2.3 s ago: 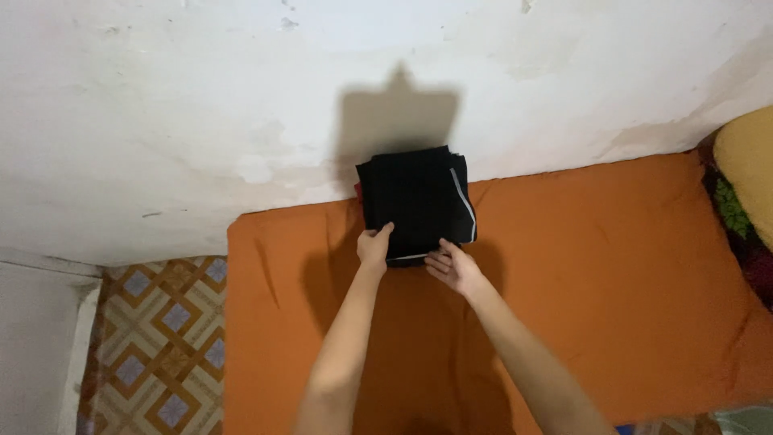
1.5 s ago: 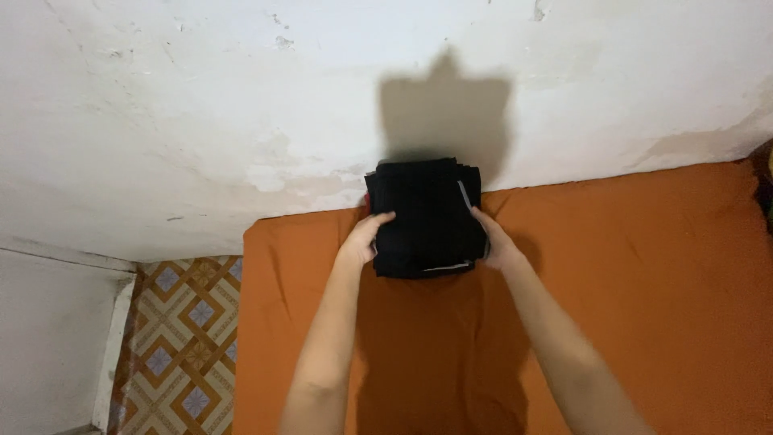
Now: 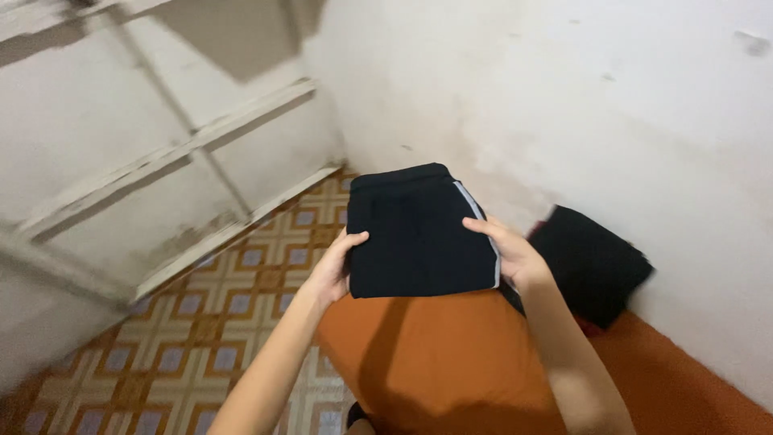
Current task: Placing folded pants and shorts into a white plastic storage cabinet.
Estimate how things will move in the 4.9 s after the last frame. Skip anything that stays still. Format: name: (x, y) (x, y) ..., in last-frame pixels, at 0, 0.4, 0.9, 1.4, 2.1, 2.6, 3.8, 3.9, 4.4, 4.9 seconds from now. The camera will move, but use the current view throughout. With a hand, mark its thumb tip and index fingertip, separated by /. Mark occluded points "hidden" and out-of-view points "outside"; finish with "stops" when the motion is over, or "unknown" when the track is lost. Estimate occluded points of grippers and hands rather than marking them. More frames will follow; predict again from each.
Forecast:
folded black shorts with gray side stripe: (420, 234) (265, 282) outside outside outside outside outside outside outside outside
left hand: (367, 233)/(372, 214) (194, 309)/(209, 281) outside outside outside outside outside outside outside outside
right hand: (466, 220)/(456, 218) (305, 259)/(293, 244) (26, 394)/(27, 372) outside outside outside outside outside outside outside

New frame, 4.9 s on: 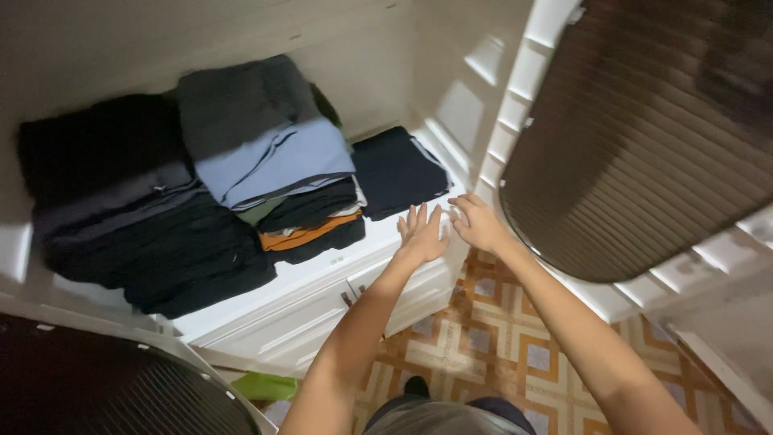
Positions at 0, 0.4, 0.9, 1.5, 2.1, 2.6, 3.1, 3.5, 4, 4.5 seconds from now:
left hand: (448, 240)/(436, 205) (494, 290)/(483, 249) (586, 375)/(579, 336) outside outside outside unknown
right hand: (454, 218)/(450, 199) (515, 278)/(513, 258) (632, 385)/(629, 351) outside outside unknown

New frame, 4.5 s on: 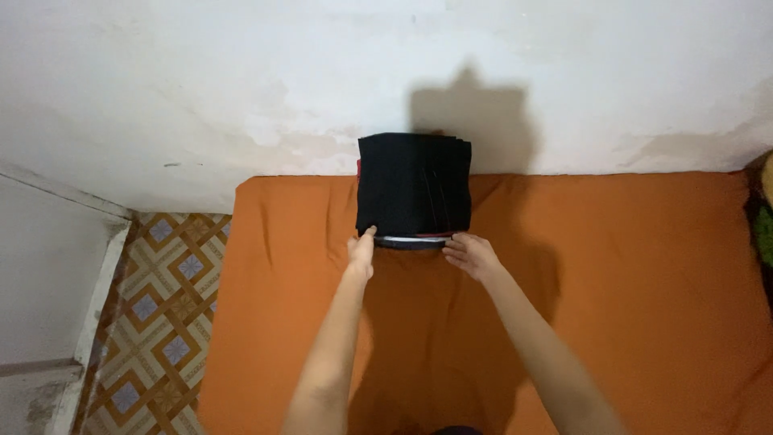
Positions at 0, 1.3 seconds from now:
left hand: (374, 227)/(361, 231) (373, 159)/(379, 162)
right hand: (455, 233)/(453, 232) (452, 158)/(454, 160)

